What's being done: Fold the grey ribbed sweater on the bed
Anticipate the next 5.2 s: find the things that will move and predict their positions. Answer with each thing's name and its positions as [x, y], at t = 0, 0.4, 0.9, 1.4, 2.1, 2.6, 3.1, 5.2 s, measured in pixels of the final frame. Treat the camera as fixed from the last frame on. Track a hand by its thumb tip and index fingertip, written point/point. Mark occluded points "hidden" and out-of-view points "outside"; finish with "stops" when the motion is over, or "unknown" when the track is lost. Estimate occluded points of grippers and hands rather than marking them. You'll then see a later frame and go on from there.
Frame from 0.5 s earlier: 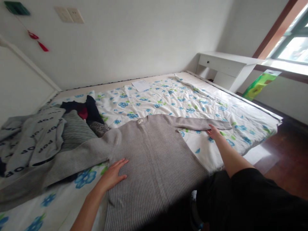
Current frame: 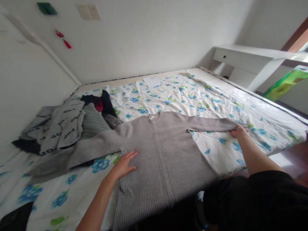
left hand: [134, 168]/[138, 154] [135, 171]/[139, 156] [132, 164]/[135, 155] [130, 164]/[132, 155] [131, 164]/[131, 156] [132, 163]/[131, 155] [125, 159]/[128, 159] [136, 161]/[134, 149]

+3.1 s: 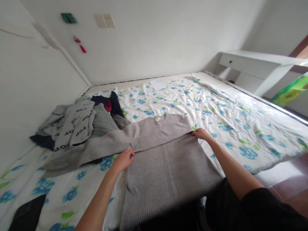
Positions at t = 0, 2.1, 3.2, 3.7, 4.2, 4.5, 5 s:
left hand: [132, 157]/[134, 157] [141, 160]/[140, 148] [142, 159]/[141, 147] [142, 160]/[140, 147] [141, 160]/[138, 148] stops
right hand: [192, 133]/[193, 135] [184, 120]/[188, 123] [209, 166]/[211, 162] [205, 142]/[204, 138] [197, 140]/[190, 134] [191, 137]/[190, 136] [167, 133]/[167, 127]

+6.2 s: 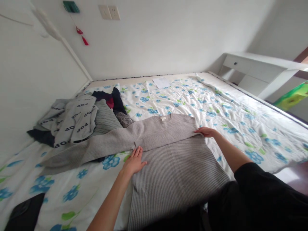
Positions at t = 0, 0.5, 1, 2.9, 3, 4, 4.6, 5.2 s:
right hand: [192, 131]/[196, 131] [197, 136]/[200, 135] [184, 145]/[182, 140] [198, 131]/[199, 129] [197, 132]/[197, 130] [197, 132]/[195, 127] [197, 137]/[193, 134] [197, 136]/[194, 134]

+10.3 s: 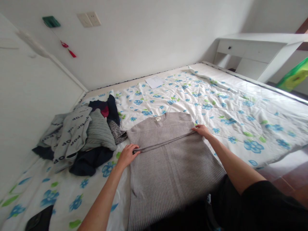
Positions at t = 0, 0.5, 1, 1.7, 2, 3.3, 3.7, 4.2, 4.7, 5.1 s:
grey ribbed sweater: [167, 152] [167, 152] [169, 155] [171, 159] [172, 159] [172, 156] [169, 154] [167, 153] stops
left hand: [139, 152]/[139, 149] [135, 152]/[133, 148] [138, 172]/[132, 177] [138, 203]/[132, 205] [141, 213]/[127, 215] [142, 209]/[130, 209] [129, 176]/[126, 175] [139, 152]/[141, 150] [134, 154]/[138, 153] [138, 153]/[141, 149]
right hand: [192, 129]/[194, 128] [191, 132]/[193, 133] [198, 144]/[204, 145] [211, 164]/[217, 163] [214, 166]/[221, 164] [221, 171]/[225, 167] [205, 143]/[207, 139] [187, 135]/[186, 134] [189, 132]/[186, 132] [192, 136]/[188, 134]

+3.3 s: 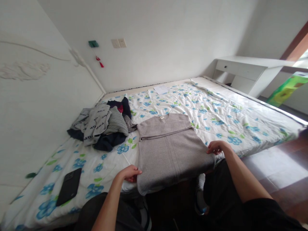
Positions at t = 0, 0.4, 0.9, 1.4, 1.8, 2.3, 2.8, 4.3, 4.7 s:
left hand: [145, 173]/[136, 174] [137, 153]/[134, 153] [146, 138]/[147, 137] [141, 140]/[144, 140] [144, 139]/[147, 137] [146, 138]/[148, 136] [145, 137]/[146, 139] [150, 134]/[142, 131] [156, 129]/[154, 124]
right hand: [206, 156]/[210, 153] [197, 137]/[199, 134] [183, 129]/[183, 129] [185, 128]/[183, 128] [187, 131]/[185, 130] [186, 129]/[185, 128] [186, 130]/[185, 131] [185, 126]/[186, 122] [185, 127]/[185, 122]

